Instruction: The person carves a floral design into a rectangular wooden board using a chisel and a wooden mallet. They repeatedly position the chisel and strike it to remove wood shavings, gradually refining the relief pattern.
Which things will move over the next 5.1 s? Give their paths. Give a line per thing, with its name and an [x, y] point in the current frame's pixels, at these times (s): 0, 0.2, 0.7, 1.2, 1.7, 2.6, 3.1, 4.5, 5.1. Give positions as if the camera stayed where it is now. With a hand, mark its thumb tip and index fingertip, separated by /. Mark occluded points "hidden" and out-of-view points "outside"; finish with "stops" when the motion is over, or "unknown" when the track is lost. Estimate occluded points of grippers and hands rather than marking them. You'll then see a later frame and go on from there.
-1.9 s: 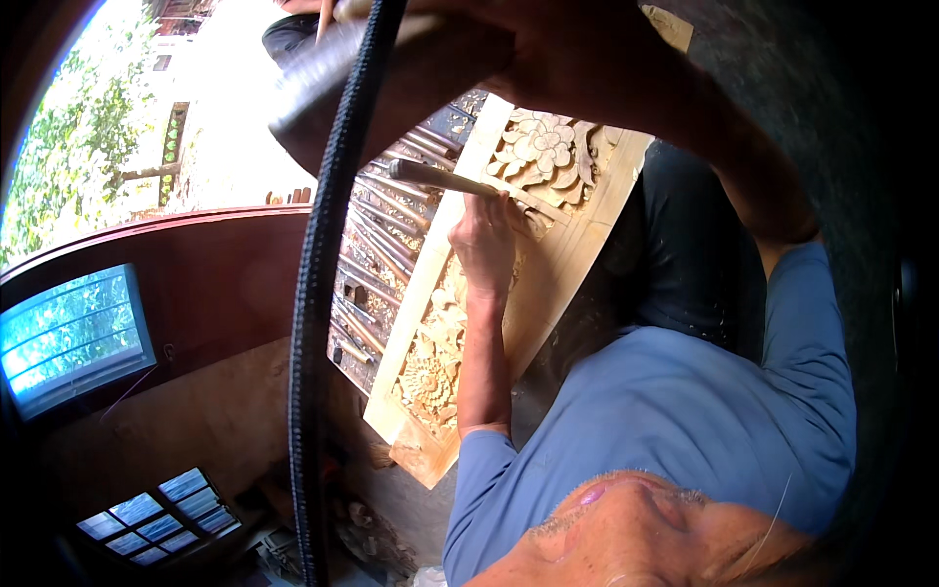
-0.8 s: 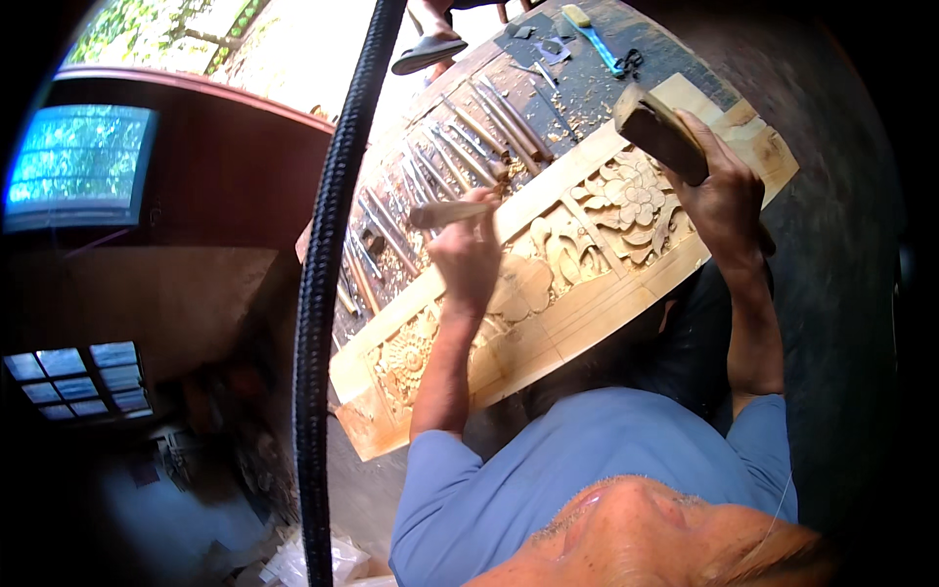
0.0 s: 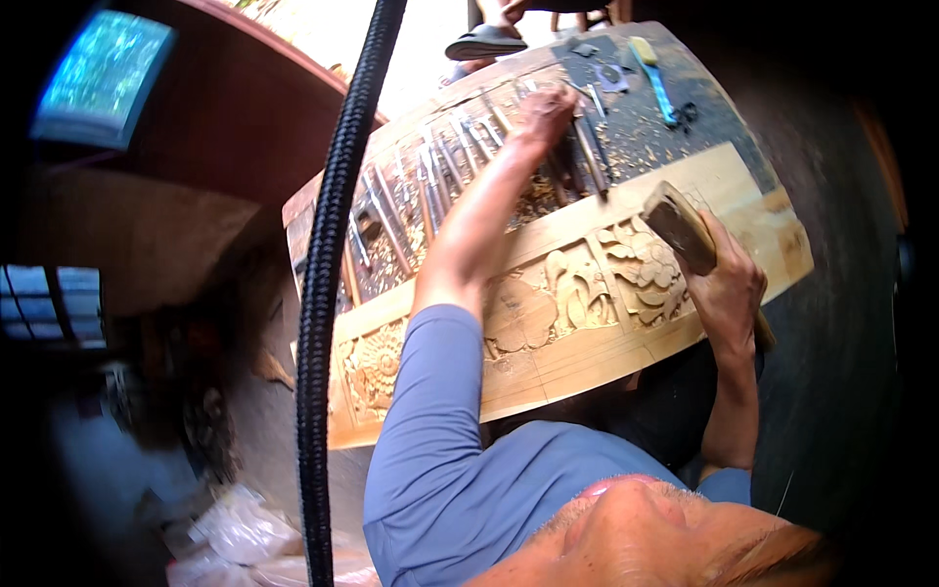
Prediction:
wooden mallet: [690, 238] [685, 236] [676, 242] [676, 243] [670, 243] [667, 248] [672, 244] [679, 247] [680, 241]
chisel with long slim brown handle: [349, 271] [349, 271] [349, 271] [349, 271] [341, 223] [325, 246] [302, 211] [515, 238] [519, 236]
left hand: [559, 104]/[561, 101] [562, 110]/[565, 104] [458, 196]/[450, 215] [434, 223]/[421, 223] [351, 232]/[352, 222] [312, 246]/[329, 231] [332, 206]/[334, 207] [565, 262]/[567, 248] [571, 259]/[574, 243]
right hand: [690, 254]/[703, 206] [683, 249]/[695, 204] [678, 257]/[688, 211] [677, 259]/[684, 219] [670, 260]/[679, 216] [668, 263]/[674, 219] [670, 256]/[681, 215] [684, 262]/[695, 216] [681, 257]/[696, 210]

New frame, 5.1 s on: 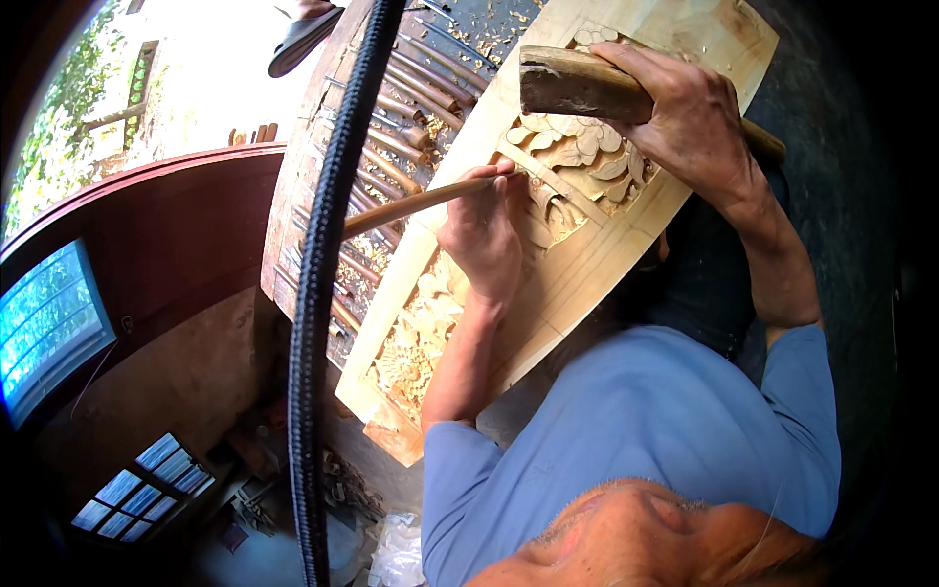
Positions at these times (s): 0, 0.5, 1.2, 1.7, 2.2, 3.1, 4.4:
wooden mallet: [605, 91] [602, 85] [394, 16] hidden hidden [714, 49] [683, 46]
chisel with long slim brown handle: [423, 201] [428, 161] [445, 107] [441, 102] [434, 106] [451, 103] [419, 181]
left hand: [501, 180]/[493, 163] [506, 171]/[501, 160] [509, 154]/[498, 154] [503, 154]/[496, 149] [509, 154]/[499, 152] [517, 153]/[506, 151] [507, 184]/[500, 169]

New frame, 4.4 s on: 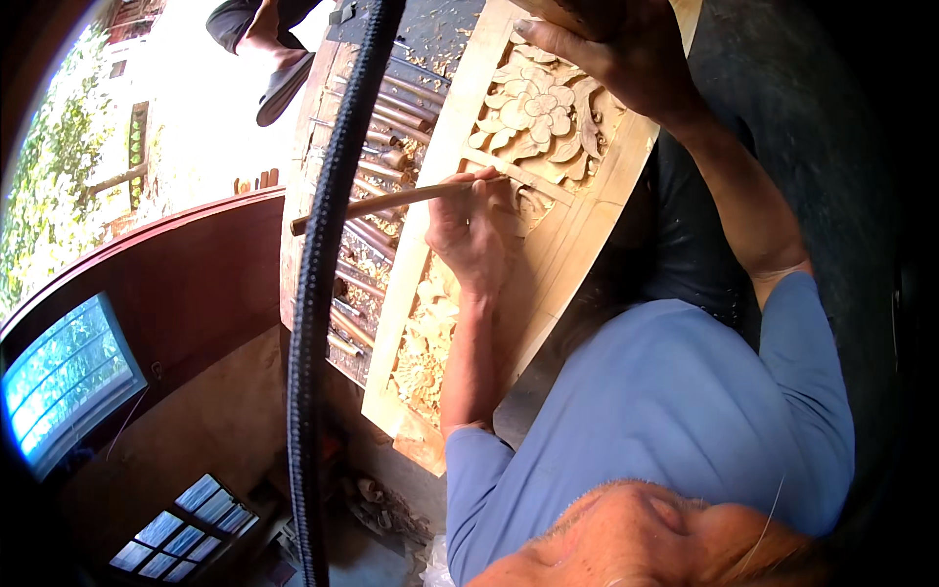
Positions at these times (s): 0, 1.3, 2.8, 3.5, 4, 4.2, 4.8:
wooden mallet: [580, 15] hidden [429, 30] [492, 121] [597, 28] [597, 22] [601, 18]
chisel with long slim brown handle: [403, 198] [408, 142] [428, 140] [350, 262] [320, 278] [323, 283] hidden
left hand: [478, 185]/[469, 173] [480, 164]/[468, 162] [496, 173]/[485, 166] [425, 241]/[407, 235] [365, 259]/[355, 255] [338, 275]/[331, 272] [334, 233]/[334, 230]
right hand: [535, 30]/outside outside outside [520, 107]/[460, 81] [611, 43]/outside [613, 41]/outside [611, 32]/outside

